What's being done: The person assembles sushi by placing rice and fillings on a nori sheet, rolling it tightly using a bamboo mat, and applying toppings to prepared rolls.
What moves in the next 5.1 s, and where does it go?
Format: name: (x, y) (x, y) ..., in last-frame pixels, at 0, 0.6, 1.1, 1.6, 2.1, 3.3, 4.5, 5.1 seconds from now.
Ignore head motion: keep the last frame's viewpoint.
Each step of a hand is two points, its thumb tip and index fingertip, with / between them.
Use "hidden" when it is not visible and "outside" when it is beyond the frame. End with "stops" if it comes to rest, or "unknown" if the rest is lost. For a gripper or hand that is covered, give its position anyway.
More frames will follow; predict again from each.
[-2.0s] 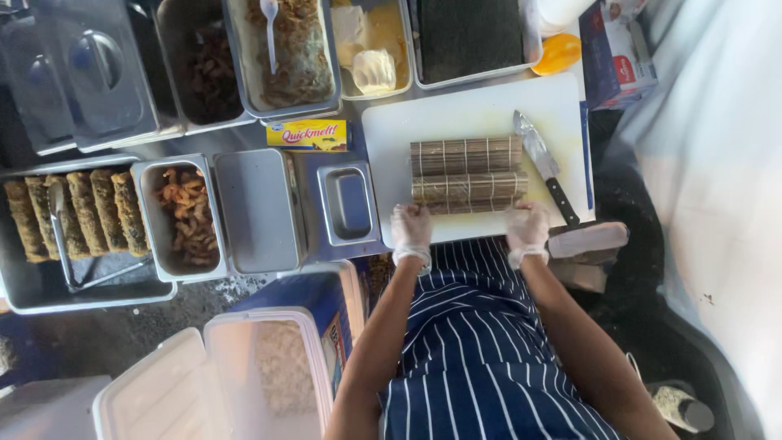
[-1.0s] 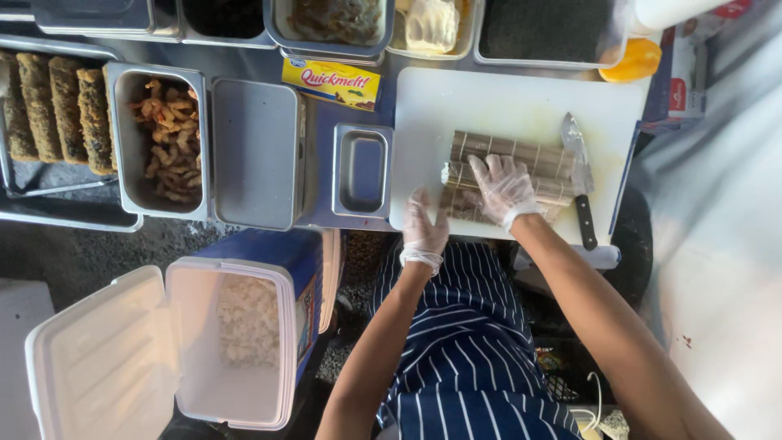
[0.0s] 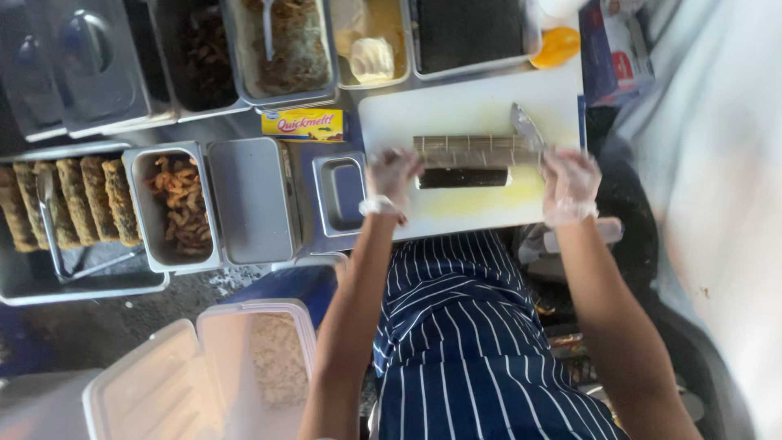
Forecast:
bamboo sushi mat: (474, 153) (437, 173) (435, 183) (437, 183) (450, 176) (440, 90) stops
black nori sushi roll: (464, 178) hidden hidden hidden hidden (452, 177) (449, 160) (459, 159)
left hand: (414, 154)/(407, 152) (465, 200)/(460, 162) (485, 203)/(480, 164) (485, 206)/(480, 162) (450, 201)/(430, 172) (387, 212)/(388, 199) (342, 302)/(327, 297) (126, 280)/(122, 272)
right hand: (562, 174)/(557, 157) (491, 221)/(509, 196) (505, 205)/(512, 162) (502, 194)/(493, 159) (462, 194)/(471, 167) (438, 198)/(433, 157) (420, 195)/(417, 156) (383, 212)/(368, 176)

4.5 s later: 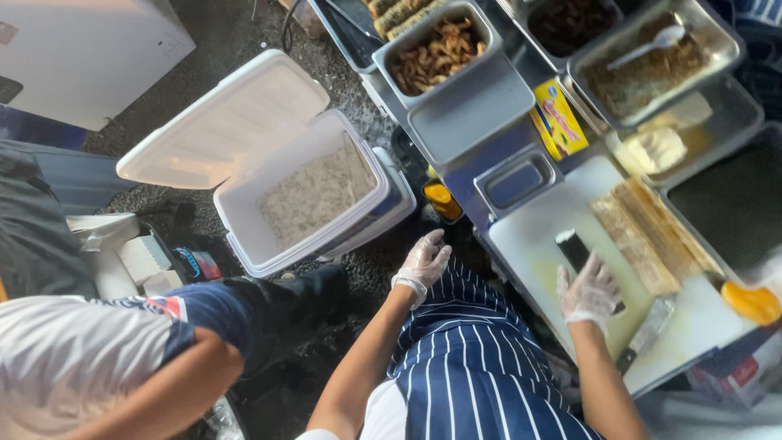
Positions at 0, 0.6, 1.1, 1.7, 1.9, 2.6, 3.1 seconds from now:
black nori sushi roll: (589, 271) (577, 251) (626, 272) stops
metal tongs: outside outside outside (474, 52) (491, 80) (467, 147) (455, 144)
left hand: (449, 247)/(441, 230) (362, 39)/(367, 32) (375, 16)/(375, 8) (429, 55)/(430, 32) (461, 101)/(465, 86) (484, 135)/(490, 133) (454, 113)/(463, 119)
right hand: (562, 267)/(599, 250) (541, 246)/(577, 222) (552, 253)/(572, 228) (469, 139)/(530, 96) (467, 179)/(539, 110) (491, 228)/(533, 180) (507, 226)/(533, 217)

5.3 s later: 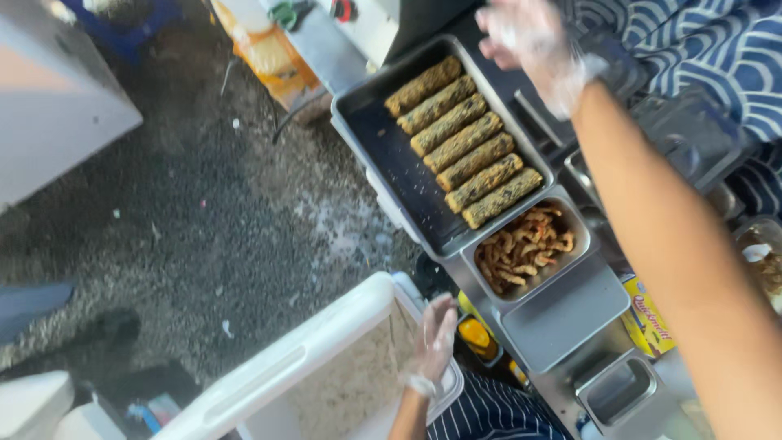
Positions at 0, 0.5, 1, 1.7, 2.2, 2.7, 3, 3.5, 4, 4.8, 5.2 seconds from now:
breaded fried sushi roll: (484, 182) (440, 178) (384, 198) (356, 224) hidden hidden hidden hidden hidden hidden hidden
breaded fried sushi roll: (477, 161) (477, 161) (477, 161) (477, 161) (477, 161) (477, 161) (410, 197) (423, 160) hidden hidden hidden
breaded fried sushi roll: (502, 198) (502, 198) (502, 198) (502, 198) (502, 198) (502, 198) (502, 198) (502, 198) (502, 198) (389, 189) (369, 137)
left hand: (452, 314)/(448, 300) (408, 229)/(399, 211) (357, 262)/(339, 244) (349, 269)/(330, 249) (346, 267)/(326, 247) (348, 265)/(337, 245) (348, 264)/(338, 246) (347, 266)/(337, 246) (343, 267)/(332, 248) (334, 266)/(322, 248) (343, 271)/(331, 254)
right hand: (492, 45)/(485, 35) (453, 198)/(444, 189) (392, 209)/(380, 195) (364, 236)/(347, 222) unknown

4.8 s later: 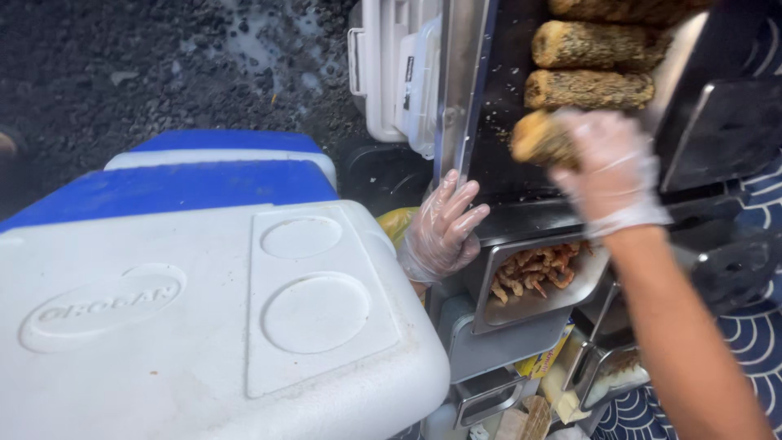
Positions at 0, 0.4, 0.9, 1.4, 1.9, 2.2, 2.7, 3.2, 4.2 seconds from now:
black nori sushi roll: (580, 414) (580, 414) (580, 414) (580, 414) (580, 414) (580, 414) (580, 414) (580, 414) (617, 227)
breaded fried sushi roll: (560, 138) (601, 44) (607, 24) (607, 24) hidden hidden hidden hidden hidden
breaded fried sushi roll: (589, 89) (589, 89) (578, 111) hidden hidden hidden hidden hidden hidden
left hand: (459, 230)/(473, 211) (466, 242)/(480, 224) (468, 242)/(484, 225) (480, 243)/(499, 224) (478, 219)/(492, 197) (492, 215)/(507, 191) (517, 217)/(532, 188) (687, 386)/(747, 398) (751, 355)/(738, 298)
right hand: (560, 169)/(562, 117) (606, 86)/(632, 43) (551, 126)/(559, 82) (639, 77)/(664, 37) (619, 89)/(619, 60) (551, 143)/(558, 91) (543, 133)/(532, 97) outside outside/(736, 421)

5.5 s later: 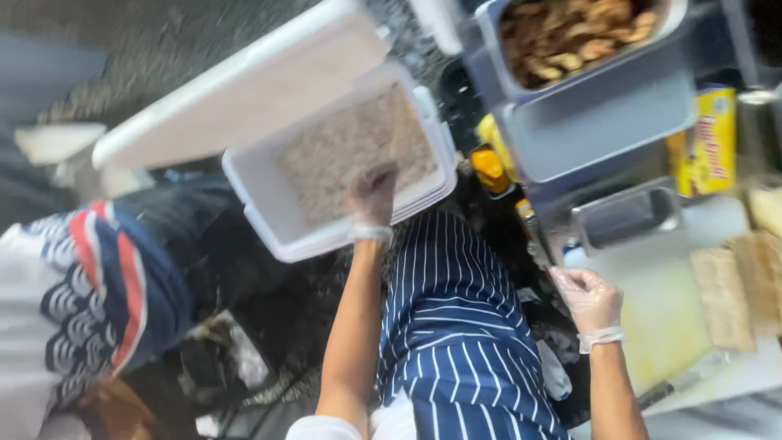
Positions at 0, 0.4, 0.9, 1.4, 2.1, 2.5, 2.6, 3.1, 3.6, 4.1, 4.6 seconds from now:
white cooler lid: (238, 92) (238, 92) (238, 92) (238, 92) (238, 92) (238, 92) (238, 92) (245, 127) (284, 201) (202, 172) (335, 125)
handful of white rice: hidden hidden hidden hidden (210, 212) (210, 224) (210, 228) (211, 245) (278, 250) (334, 253) (362, 274)
left hand: (390, 169)/(390, 161) (260, 293)/(225, 259) (227, 303)/(209, 279) (216, 291)/(206, 280) (228, 286)/(211, 267) (215, 290)/(202, 274) (212, 284)/(203, 273) (186, 286)/(159, 248) (252, 265)/(241, 254) (199, 229)/(96, 231) (364, 304)/(309, 251)
right hand: (557, 276)/(560, 275) (313, 237)/(306, 217) (258, 145)/(246, 118) (282, 163)/(280, 134) (204, 230)/(218, 202) (230, 184)/(229, 149) (234, 198)/(235, 164) (178, 228)/(202, 199) (260, 220)/(258, 218) (351, 229)/(337, 236) (385, 228)/(364, 242)

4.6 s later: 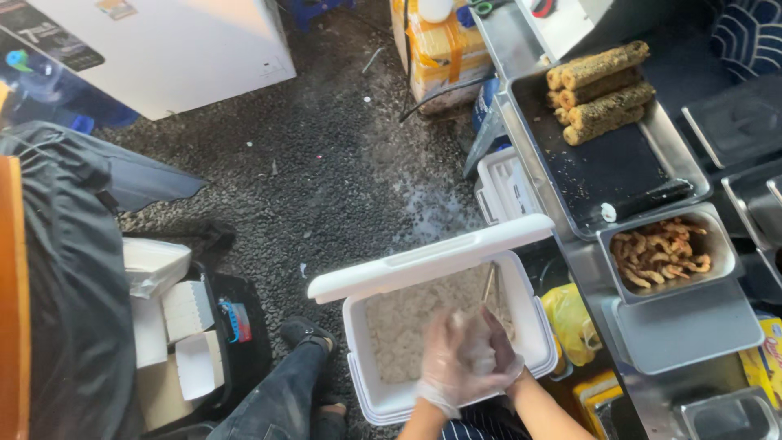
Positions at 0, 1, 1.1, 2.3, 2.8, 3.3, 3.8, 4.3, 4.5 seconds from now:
handful of white rice: (477, 346) (505, 313) (508, 304) outside outside outside outside outside outside
left hand: (497, 365)/(461, 314) (521, 308)/(511, 290) (514, 296)/(503, 282) outside outside outside outside outside outside
right hand: (482, 313)/(461, 323) (498, 283)/(477, 275) (503, 274)/(480, 267) (751, 417)/(764, 389) outside outside outside outside outside

